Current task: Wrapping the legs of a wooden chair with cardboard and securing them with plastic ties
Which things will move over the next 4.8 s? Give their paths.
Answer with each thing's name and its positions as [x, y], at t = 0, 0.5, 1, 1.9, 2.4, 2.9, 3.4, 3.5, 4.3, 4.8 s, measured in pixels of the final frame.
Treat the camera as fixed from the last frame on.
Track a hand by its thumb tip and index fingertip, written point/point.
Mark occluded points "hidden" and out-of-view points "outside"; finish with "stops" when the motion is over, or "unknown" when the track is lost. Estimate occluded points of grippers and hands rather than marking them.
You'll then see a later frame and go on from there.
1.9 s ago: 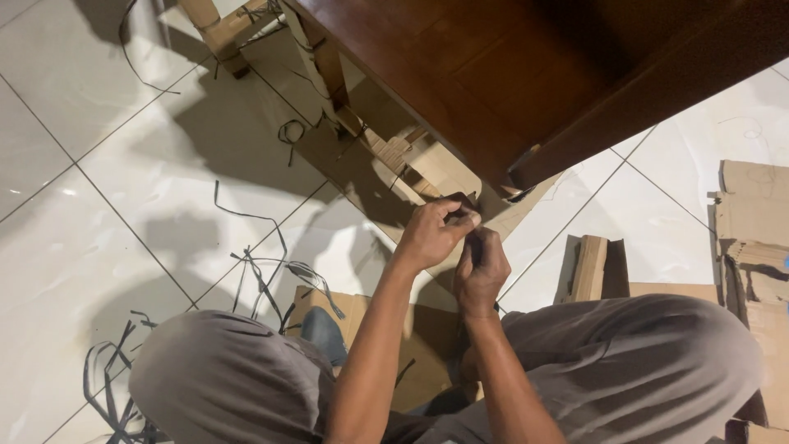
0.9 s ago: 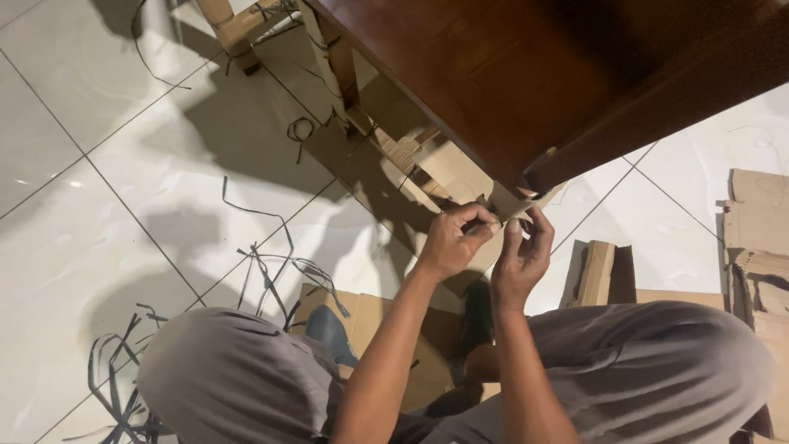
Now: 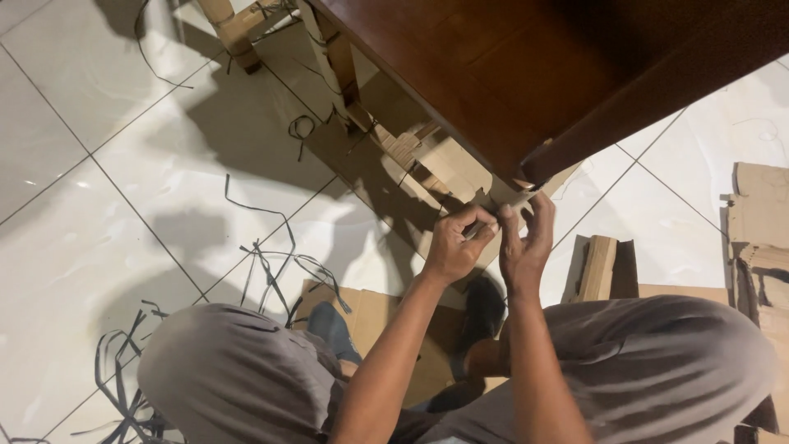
black plastic tie: [497, 212] [492, 213] [496, 218] [497, 223] [495, 234] [497, 222] [497, 221] [497, 222] [499, 212] [503, 218]
left hand: [492, 226]/[496, 224] [484, 232]/[494, 229] [487, 236]/[489, 217] [493, 224]/[491, 226] [499, 221]/[499, 222] [493, 218]/[494, 218] [489, 228]/[491, 226] [491, 224]/[491, 223] [499, 211]/[494, 210] [499, 224]/[496, 212]
right hand: [500, 205]/[521, 184] [491, 215]/[494, 221] [502, 218]/[501, 224] [510, 241]/[505, 230] [506, 235]/[497, 231] [500, 233]/[501, 233] [501, 229]/[501, 222] stops

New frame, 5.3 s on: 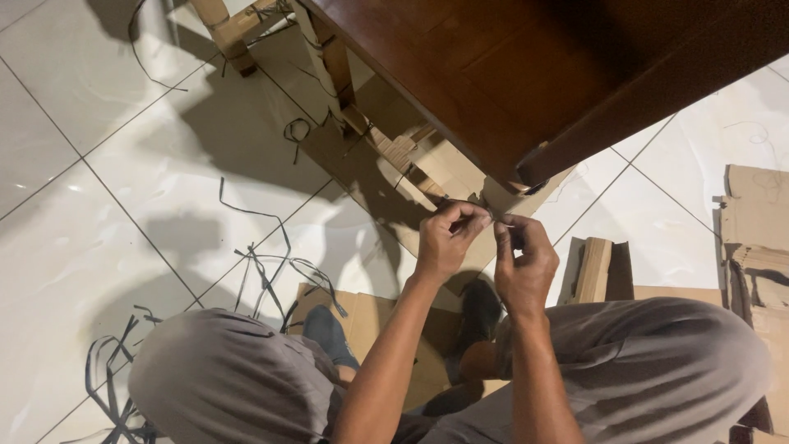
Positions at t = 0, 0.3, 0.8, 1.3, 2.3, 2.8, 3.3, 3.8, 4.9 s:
left hand: [490, 220]/[487, 215] [477, 208]/[471, 207] [470, 205]/[470, 199] [466, 205]/[468, 206] [485, 225]/[488, 227] [486, 222]/[488, 223] [486, 211]/[493, 212] stops

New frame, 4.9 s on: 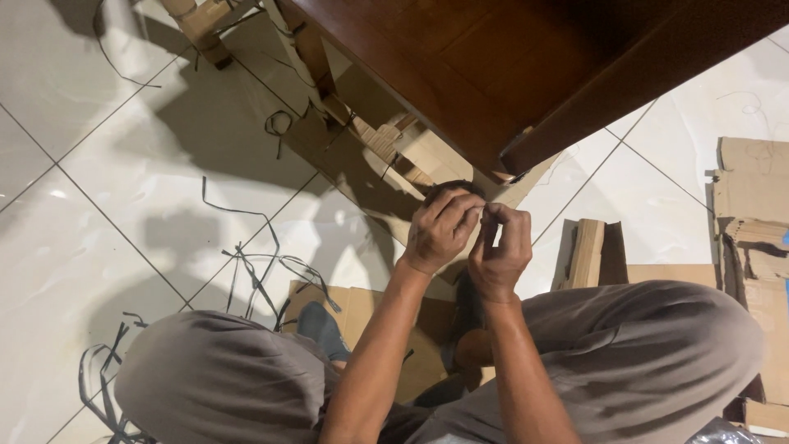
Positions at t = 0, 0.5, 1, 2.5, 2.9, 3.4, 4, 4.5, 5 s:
black plastic tie: [485, 207] [484, 210] [482, 211] [482, 212] [465, 199] stops
left hand: [476, 202]/[481, 202] [476, 209]/[478, 205] [476, 206]/[480, 205] [471, 201]/[472, 198] [436, 206]/[436, 204] [362, 243]/[354, 237] [320, 250]/[310, 242] [318, 252]/[313, 245] [329, 257]/[318, 260]
right hand: [491, 209]/[488, 207] [486, 212]/[484, 213] [485, 212]/[483, 213] [490, 235]/[498, 234] [445, 249]/[443, 243] [400, 274]/[406, 274] [382, 273]/[395, 271] stops

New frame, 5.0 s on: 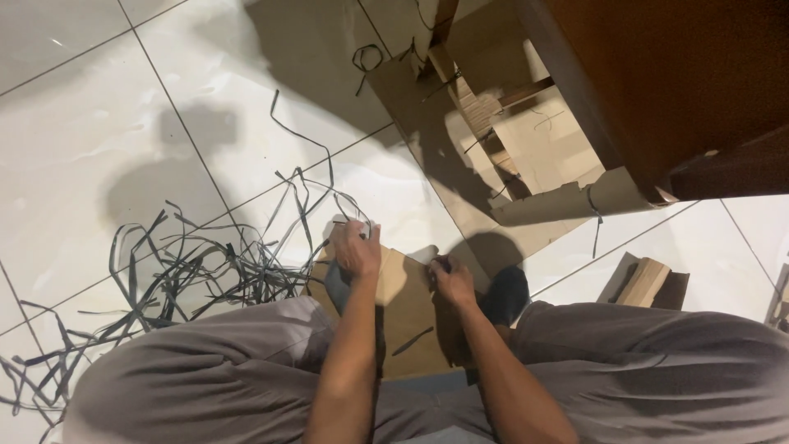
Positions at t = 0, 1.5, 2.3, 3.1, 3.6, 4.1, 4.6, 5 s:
black plastic tie: [355, 222] [454, 256] [544, 249] [535, 230] [533, 223] [523, 243] [528, 261] [515, 247]
left hand: [374, 227]/[362, 227] [437, 221]/[446, 217] [494, 204]/[522, 178] [479, 218]/[480, 208] [480, 217]/[485, 210] [494, 224]/[486, 224] [504, 231]/[502, 233] [489, 222]/[493, 227]
right hand: [431, 263]/[437, 264] [460, 252]/[459, 261] [573, 218]/[564, 226] [558, 240]/[551, 244] [552, 241]/[546, 241] [550, 240]/[544, 241] [536, 243]/[534, 241] [511, 233]/[526, 238]

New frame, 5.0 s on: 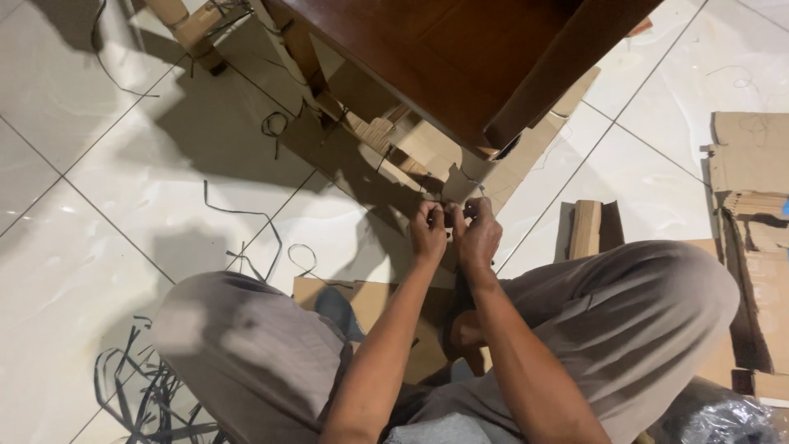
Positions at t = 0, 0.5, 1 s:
right hand: [452, 206]/[467, 205] [456, 201]/[485, 192] [455, 218]/[458, 213]

